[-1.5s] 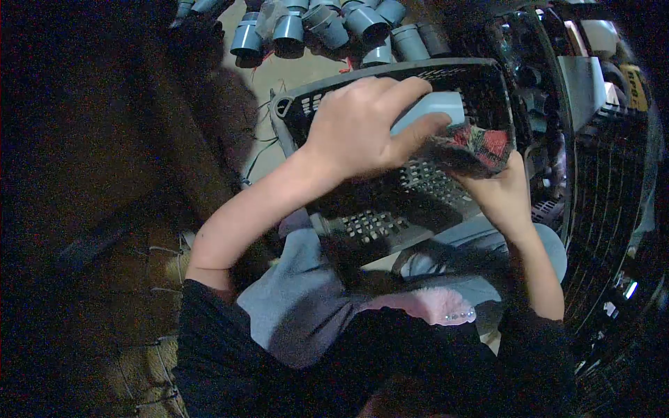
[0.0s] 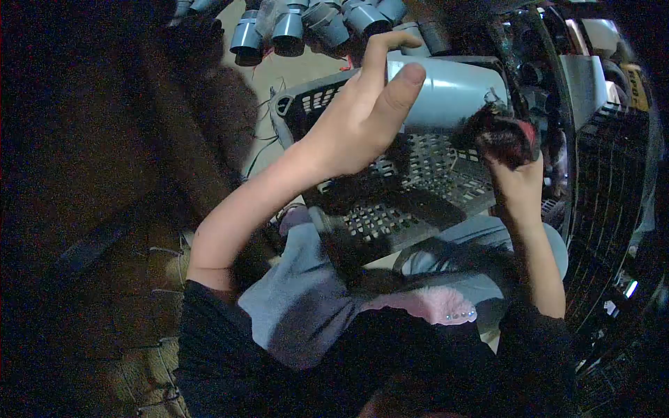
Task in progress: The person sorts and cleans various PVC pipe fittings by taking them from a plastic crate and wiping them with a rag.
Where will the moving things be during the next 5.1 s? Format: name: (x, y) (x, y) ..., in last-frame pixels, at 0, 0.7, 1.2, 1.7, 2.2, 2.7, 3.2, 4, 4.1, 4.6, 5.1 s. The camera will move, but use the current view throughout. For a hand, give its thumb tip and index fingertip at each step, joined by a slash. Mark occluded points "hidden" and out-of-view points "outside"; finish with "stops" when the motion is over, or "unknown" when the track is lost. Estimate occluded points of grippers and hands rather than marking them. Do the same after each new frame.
blue-grey PVC pipe fitting: (447, 94) (448, 102) (446, 98) (458, 104) (459, 104) (469, 109) (469, 107) (472, 105) (469, 106) (472, 106) (447, 77)
dark rag with red patches: (504, 136) (508, 148) (519, 124) (518, 144) (530, 124) (529, 150) (527, 146) (530, 175) (531, 171) (540, 137) (537, 122)
left hand: (421, 77)/(408, 44) (420, 143)/(430, 75) (428, 131)/(431, 53) (433, 151)/(442, 71) (427, 150)/(454, 99) (451, 147)/(445, 63) (421, 152)/(452, 126) (444, 122)/(413, 27) (436, 152)/(414, 35) (417, 151)/(459, 125) (424, 112)/(399, 28)
right hand: (475, 149)/(480, 124) (473, 155)/(481, 130) (492, 133)/(486, 121) (481, 150)/(488, 132) (502, 138)/(497, 125) (489, 155)/(500, 149) (494, 149)/(496, 146) (477, 177)/(507, 132) (474, 176)/(504, 134) (512, 134)/(504, 150) (518, 153)/(521, 111)

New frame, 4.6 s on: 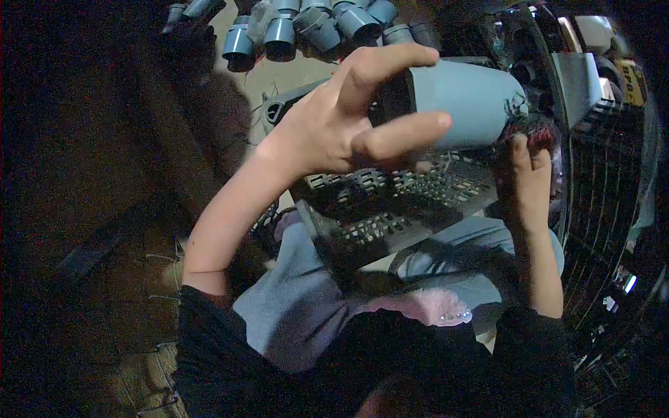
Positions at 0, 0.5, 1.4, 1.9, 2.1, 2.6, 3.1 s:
blue-grey PVC pipe fitting: (460, 104) (434, 76) (447, 153) (425, 121) (425, 146) (434, 141) (457, 138)
dark rag with red patches: (531, 134) (527, 118) (481, 116) (455, 166) (406, 208) hidden hidden
left hand: (407, 151)/(445, 124) (411, 112)/(384, 29) (420, 182)/(454, 122) (384, 73)/(399, 75) (399, 99)/(405, 101) (403, 103)/(411, 94) (418, 159)/(430, 74)
right hand: (502, 132)/(496, 149) (509, 151)/(511, 108) (485, 129)/(472, 112) (482, 150)/(472, 124) (462, 163)/(445, 103) (460, 143)/(452, 110) (470, 139)/(468, 106)

